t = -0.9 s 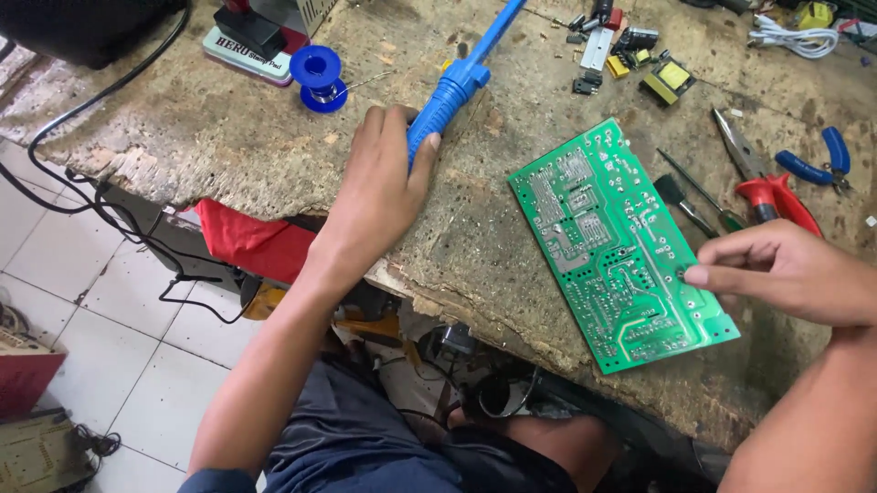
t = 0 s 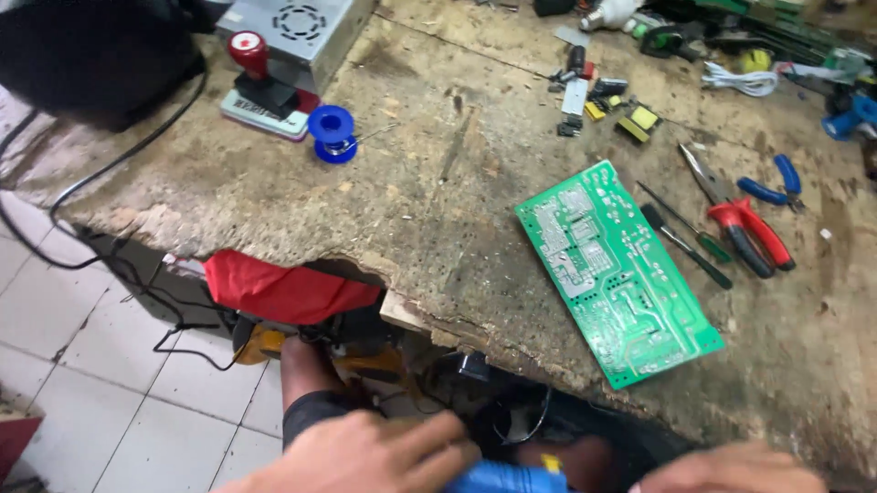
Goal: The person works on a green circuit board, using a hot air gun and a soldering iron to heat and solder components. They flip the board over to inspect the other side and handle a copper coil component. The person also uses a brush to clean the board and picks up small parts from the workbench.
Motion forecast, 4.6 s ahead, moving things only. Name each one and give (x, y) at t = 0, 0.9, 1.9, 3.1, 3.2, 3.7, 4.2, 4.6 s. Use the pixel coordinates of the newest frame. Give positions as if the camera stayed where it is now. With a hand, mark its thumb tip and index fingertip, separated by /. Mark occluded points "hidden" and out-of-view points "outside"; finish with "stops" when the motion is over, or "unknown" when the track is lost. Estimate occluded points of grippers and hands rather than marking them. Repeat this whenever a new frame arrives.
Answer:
blue desoldering pump: (510, 478) (383, 485) (385, 209) (479, 182) (481, 180) (479, 192) (523, 92) (536, 6)
green circuit board: (617, 274) (617, 274) (598, 283) stops
left hand: outside/(453, 429) (469, 489)/(471, 484) (382, 236)/(411, 219) (502, 200)/(500, 205) (489, 203)/(507, 207) (442, 224)/(517, 221) (508, 100)/(531, 95) outside/(552, 46)

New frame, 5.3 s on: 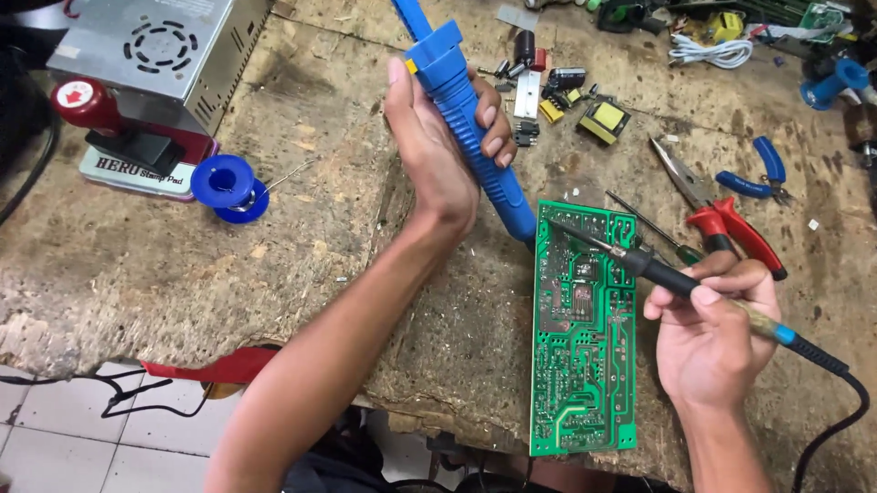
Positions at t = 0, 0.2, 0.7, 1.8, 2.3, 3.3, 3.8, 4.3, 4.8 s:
blue desoldering pump: (445, 71) (445, 70) (444, 72) (409, 70) (392, 67) (386, 64) (404, 67) (416, 62) (420, 70)
green circuit board: (584, 326) (584, 326) (584, 326) (588, 328) (588, 327) (585, 328) (582, 326) (564, 332) (557, 330)
soldering iron: (678, 282) (676, 279) (669, 273) (663, 271) (658, 273) (651, 277) (642, 280) (622, 272) (614, 271)
left hand: (393, 69)/(475, 88) (398, 73)/(477, 93) (395, 71)/(476, 92) (363, 69)/(450, 93) (332, 62)/(429, 85) (316, 65)/(408, 53) (359, 60)/(418, 50) (383, 61)/(424, 40) (388, 63)/(426, 35)
right hand: (702, 295)/(717, 293) (700, 292)/(711, 290) (694, 281)/(701, 279) (687, 280)/(695, 278) (680, 282)/(687, 278) (669, 285)/(676, 281) (654, 283)/(671, 283) (635, 272)/(648, 279) (628, 271)/(639, 275)

